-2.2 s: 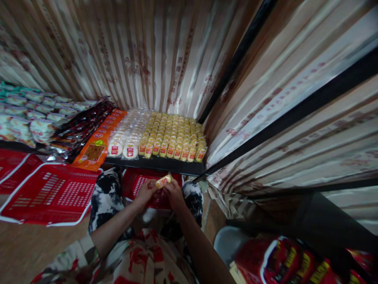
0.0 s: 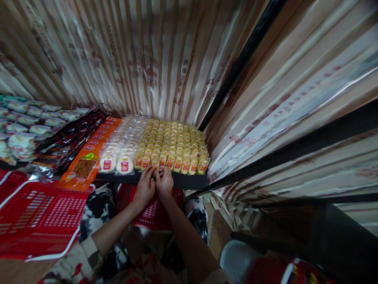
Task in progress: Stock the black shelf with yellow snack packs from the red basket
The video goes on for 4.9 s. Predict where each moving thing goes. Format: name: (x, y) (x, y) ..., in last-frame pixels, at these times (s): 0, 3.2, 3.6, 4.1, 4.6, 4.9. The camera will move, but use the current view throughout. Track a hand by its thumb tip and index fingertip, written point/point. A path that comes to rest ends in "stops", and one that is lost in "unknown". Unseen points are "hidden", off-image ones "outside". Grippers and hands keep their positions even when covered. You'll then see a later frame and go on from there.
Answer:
yellow snack pack with red label: (155, 163) (170, 166) stops
yellow snack pack with red label: hidden (162, 199) (162, 200) (162, 201) (166, 199) (171, 195)
left hand: (151, 179)/(156, 169) (159, 206)/(155, 206) (159, 213)/(157, 201) (160, 209)/(158, 203) (161, 203)/(160, 200) (168, 190)/(166, 196)
right hand: (158, 171)/(158, 169) (165, 203)/(164, 202) (168, 199)/(169, 197) (168, 198)/(166, 191) (173, 198)/(171, 185) (174, 204)/(172, 189)

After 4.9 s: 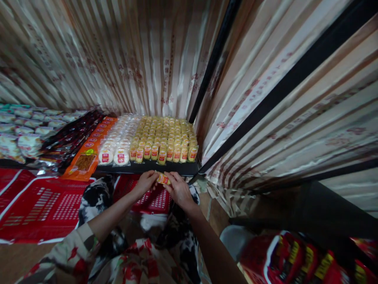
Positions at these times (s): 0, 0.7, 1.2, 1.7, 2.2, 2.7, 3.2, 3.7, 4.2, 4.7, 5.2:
yellow snack pack with red label: (164, 179) (172, 157) (171, 157) (171, 154) (171, 154) (171, 154) (171, 154) (171, 154) (171, 154) (172, 160) (172, 161)
left hand: (160, 173)/(158, 179) (161, 168)/(163, 163) (162, 165)/(165, 162) (161, 160)/(163, 161) (158, 156)/(162, 155) (177, 140)/(179, 135) (179, 138)/(180, 133) (182, 143)/(184, 138) (179, 137)/(180, 134) (169, 168)/(173, 165) (167, 169)/(174, 165)
right hand: (166, 185)/(164, 174) (170, 161)/(173, 161) (173, 161)/(175, 158) (167, 153)/(180, 148) (163, 151)/(179, 146) (164, 151)/(181, 147) (165, 151)/(183, 148) (166, 151)/(184, 148) (180, 159)/(187, 153) (175, 163)/(178, 159) (176, 164)/(177, 161)

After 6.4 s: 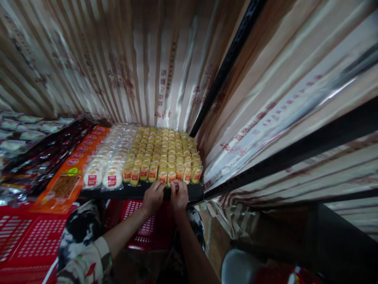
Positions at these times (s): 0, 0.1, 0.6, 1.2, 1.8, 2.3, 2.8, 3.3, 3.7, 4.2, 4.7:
left hand: (162, 189)/(168, 186) (160, 191)/(166, 188) (156, 187)/(155, 174) (156, 186)/(152, 172) (154, 187)/(152, 174) (152, 189)/(150, 176) (152, 188)/(150, 176) (151, 189)/(149, 176) (151, 189)/(149, 176) (151, 190)/(152, 175) (153, 191)/(155, 179)
right hand: (174, 183)/(172, 183) (175, 184)/(172, 182) (150, 151)/(152, 142) (141, 146)/(146, 139) (139, 146)/(145, 140) (131, 148)/(137, 141) (136, 145)/(144, 138) (144, 143)/(154, 137) (151, 139)/(162, 135) (148, 138)/(157, 133) (180, 157)/(185, 148)

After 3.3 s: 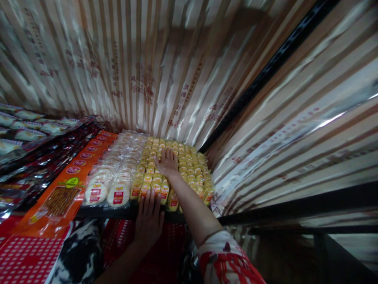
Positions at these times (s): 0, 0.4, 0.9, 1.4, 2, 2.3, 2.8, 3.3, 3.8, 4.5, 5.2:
left hand: (160, 211)/(160, 196) (160, 212)/(160, 196) (160, 212)/(163, 196) (163, 215)/(167, 201) (170, 222)/(178, 208) (171, 218)/(177, 207) (171, 216)/(176, 204) (170, 217)/(176, 204) (172, 217)/(177, 207) (163, 254)/(173, 245) (159, 270)/(172, 258)
right hand: (155, 157)/(164, 150) (162, 154)/(172, 149) (159, 152)/(167, 147) (196, 178)/(199, 167) (185, 213)/(185, 203) (183, 209)/(184, 202) (182, 207)/(182, 200) (181, 205)/(182, 198) (182, 208)/(180, 204) (203, 218)/(203, 206) (209, 207)/(213, 196)

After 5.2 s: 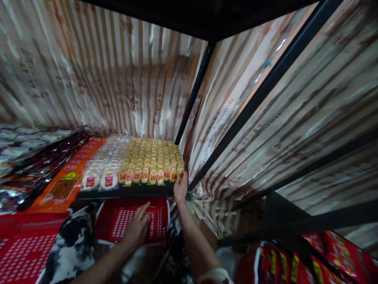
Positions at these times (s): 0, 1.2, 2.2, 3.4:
left hand: (143, 220)/(153, 213) (178, 185)/(184, 177) (168, 197)/(171, 186) (180, 188)/(185, 180)
right hand: (179, 177)/(184, 171) (186, 164)/(186, 163) (178, 179)/(179, 172) (188, 171)/(187, 167)

